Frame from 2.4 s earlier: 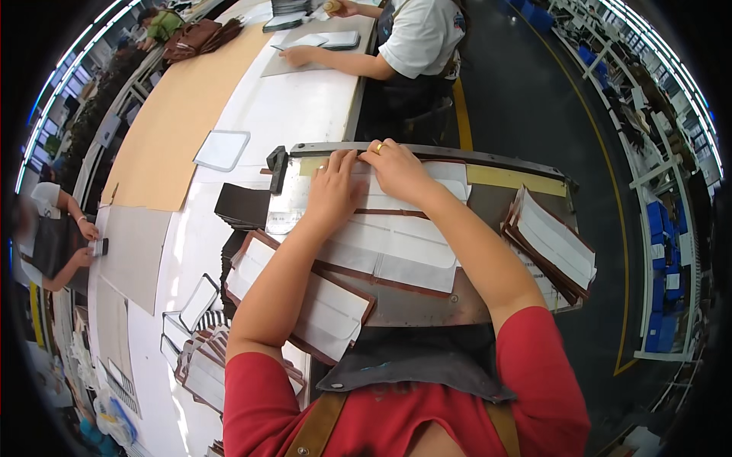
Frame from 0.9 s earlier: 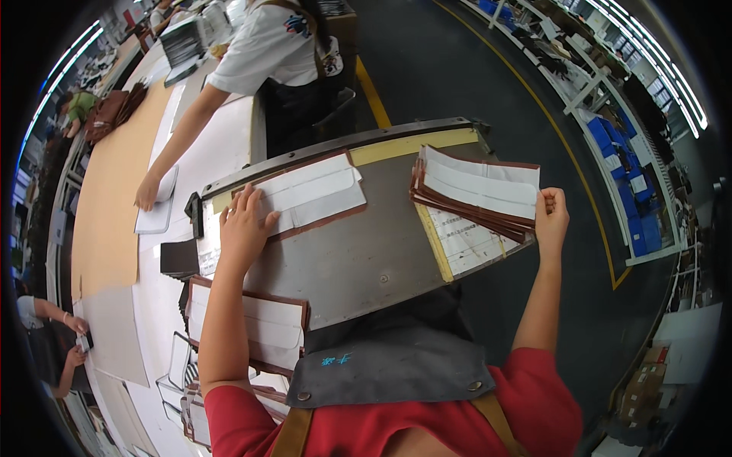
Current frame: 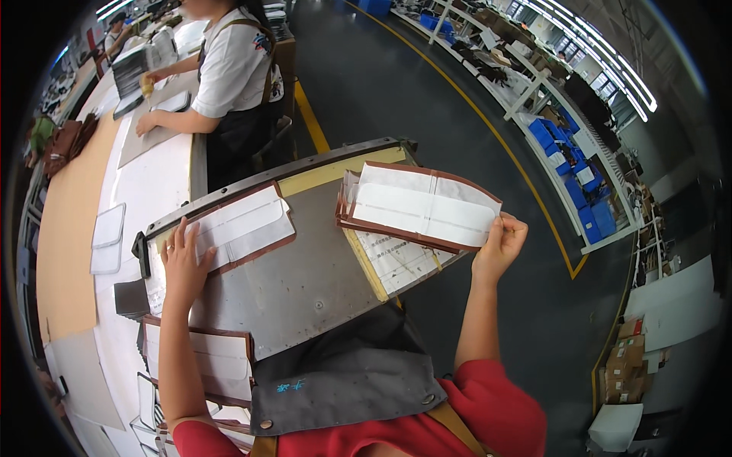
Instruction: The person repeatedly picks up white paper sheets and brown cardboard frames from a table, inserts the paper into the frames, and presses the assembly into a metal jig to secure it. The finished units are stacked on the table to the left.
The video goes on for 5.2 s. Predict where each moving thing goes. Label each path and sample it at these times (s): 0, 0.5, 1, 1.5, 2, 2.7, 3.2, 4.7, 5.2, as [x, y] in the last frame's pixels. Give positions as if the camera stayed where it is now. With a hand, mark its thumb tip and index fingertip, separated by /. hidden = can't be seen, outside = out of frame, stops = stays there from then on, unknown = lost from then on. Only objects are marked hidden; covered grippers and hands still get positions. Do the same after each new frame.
white panel with brown edges: [428, 206] [374, 215] [393, 208] [397, 210] [407, 207] stops
white panel with brown edges: [238, 228] [225, 234] [225, 234] [235, 230] [240, 228] [247, 224] [245, 226] [249, 242] [247, 249]
left hand: [208, 250]/[194, 224] [306, 208]/[303, 188] [325, 198]/[321, 176] [256, 210]/[255, 191] [213, 245]/[207, 229] [219, 244]/[208, 221] [219, 242]/[210, 219] [209, 248]/[198, 229] [204, 234]/[189, 211]
right hand: [497, 219]/[502, 220] [462, 209]/[465, 214] [467, 211]/[471, 219] [438, 208]/[447, 202] [361, 220]/[376, 181] [280, 211]/[279, 186] [283, 216]/[275, 198] [229, 233]/[225, 223] [258, 223]/[262, 216]

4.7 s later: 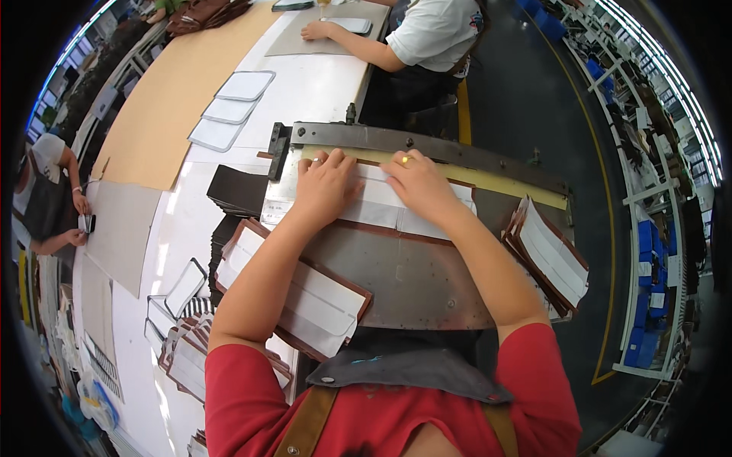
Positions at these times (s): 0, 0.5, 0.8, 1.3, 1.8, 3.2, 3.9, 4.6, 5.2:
white panel with brown edges: [400, 201] [401, 210] [402, 197] [375, 188] [407, 183] [400, 193] [414, 186] [553, 257] [556, 254]
left hand: [356, 185]/[352, 160] [363, 171]/[356, 138] [362, 159]/[348, 117] [388, 208]/[392, 182] [380, 192]/[385, 165] [367, 183]/[361, 157] [351, 158]/[343, 133] [234, 249]/[224, 227] [237, 262]/[224, 240]
right hand: [388, 183]/[388, 171] [429, 193]/[434, 188] [415, 156]/[413, 158] [418, 233]/[422, 252] [440, 196]/[443, 174] [395, 175]/[387, 166] [485, 197]/[489, 198] [542, 253]/[547, 241] [364, 278]/[369, 275]

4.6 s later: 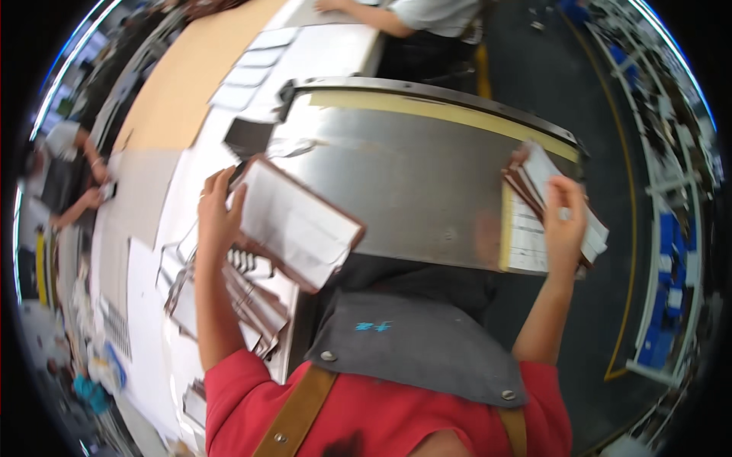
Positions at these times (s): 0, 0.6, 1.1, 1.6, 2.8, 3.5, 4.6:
white panel with brown edges: [295, 223] [298, 215] [356, 185] [381, 180] [390, 152] [408, 123] [410, 132]
white panel with brown edges: hidden hidden [351, 205] [376, 196] [377, 186] [386, 200] [376, 207]
left hand: [239, 187]/[232, 168] [241, 199]/[231, 179] [282, 184]/[283, 164] [305, 163]/[306, 143] [372, 217]/[380, 205] [386, 167]/[390, 158] [372, 124]/[373, 102]
right hand: [545, 189]/[549, 178] [360, 211]/[366, 208] [423, 173]/[428, 172] [440, 163]/[439, 156] [445, 132]/[441, 134] [444, 95]/[445, 90] [453, 142]/[452, 120]

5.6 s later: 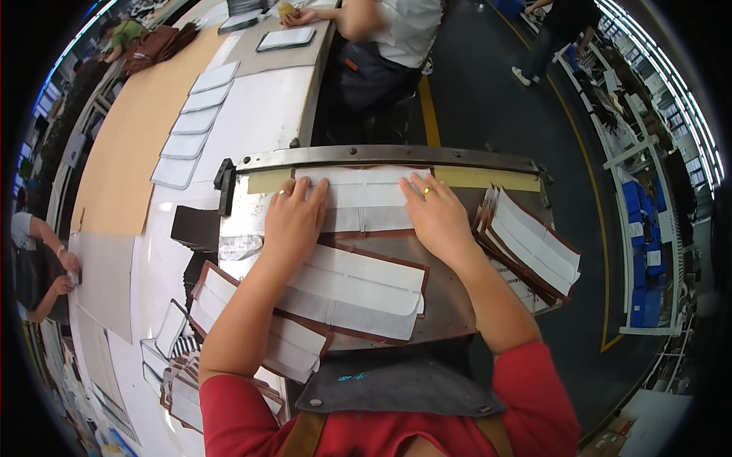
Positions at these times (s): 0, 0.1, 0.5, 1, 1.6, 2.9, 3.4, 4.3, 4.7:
white panel with brown edges: [364, 200] [362, 199] [360, 207] [363, 208] [366, 210] [361, 218] [355, 213] [368, 168] [343, 196]
left hand: [319, 202]/[325, 179] [317, 200]/[323, 181] [317, 197]/[301, 164] [319, 202]/[308, 179] [317, 199]/[312, 178] [313, 188]/[305, 160] [290, 173]/[286, 154] [295, 176]/[284, 151] [335, 209]/[335, 184]
right hand: [410, 206]/[406, 181] [411, 206]/[405, 181] [346, 192]/[340, 171] [360, 190]/[361, 178] [416, 190]/[426, 174] [354, 184]/[355, 182] [389, 178]/[390, 180] [394, 181]/[397, 194] [380, 201]/[377, 197]

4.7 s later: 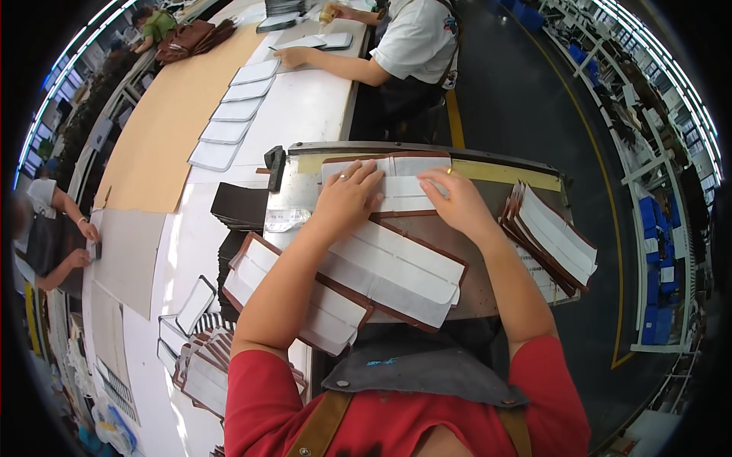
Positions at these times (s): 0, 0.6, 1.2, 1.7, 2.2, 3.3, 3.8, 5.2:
white panel with brown edges: [387, 184] [396, 183] [400, 183] [399, 185] [398, 185] [397, 201] [394, 200] [402, 198]
left hand: [378, 195]/[378, 173] [383, 191]/[388, 168] [385, 189]/[388, 165] [383, 191]/[388, 169] [381, 192]/[389, 171] [362, 196]/[366, 168] [366, 194]/[352, 166] [394, 191]/[402, 169]
right hand: [422, 189]/[418, 186] [419, 186]/[414, 166] [431, 198]/[424, 178] [430, 199]/[424, 178] [430, 201]/[423, 179] [392, 187]/[380, 171] [386, 184]/[370, 169] [429, 182]/[417, 172]

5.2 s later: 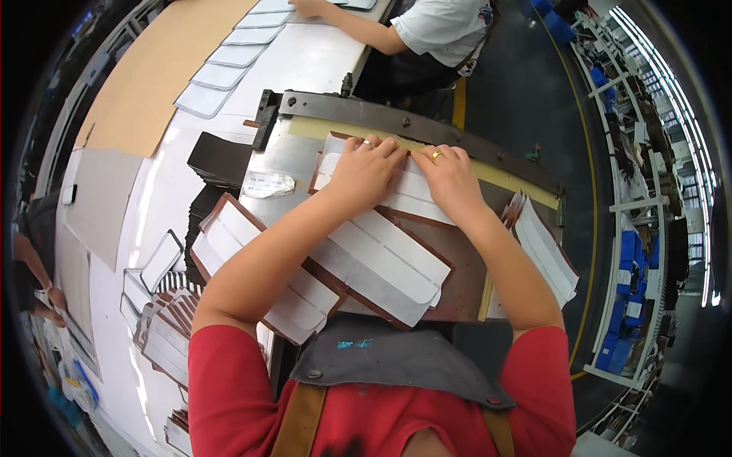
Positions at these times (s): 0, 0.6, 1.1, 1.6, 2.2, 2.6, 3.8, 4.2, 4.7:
white panel with brown edges: [396, 179] [390, 181] [388, 181] [370, 196] stops
left hand: [389, 171]/[403, 149] [386, 171]/[405, 150] [383, 170]/[400, 156] [413, 238]/[435, 220] [413, 240]/[433, 221] [412, 241]/[431, 219] [413, 247]/[434, 222] [413, 248]/[433, 218] [378, 197]/[396, 170]
right hand: [428, 169]/[418, 155] [474, 188]/[464, 176] [467, 199]/[462, 196] [449, 217]/[448, 211] [446, 201]/[446, 190] [454, 196]/[456, 193] [428, 172]/[433, 173] [454, 206]/[457, 206] [415, 194]/[412, 178]

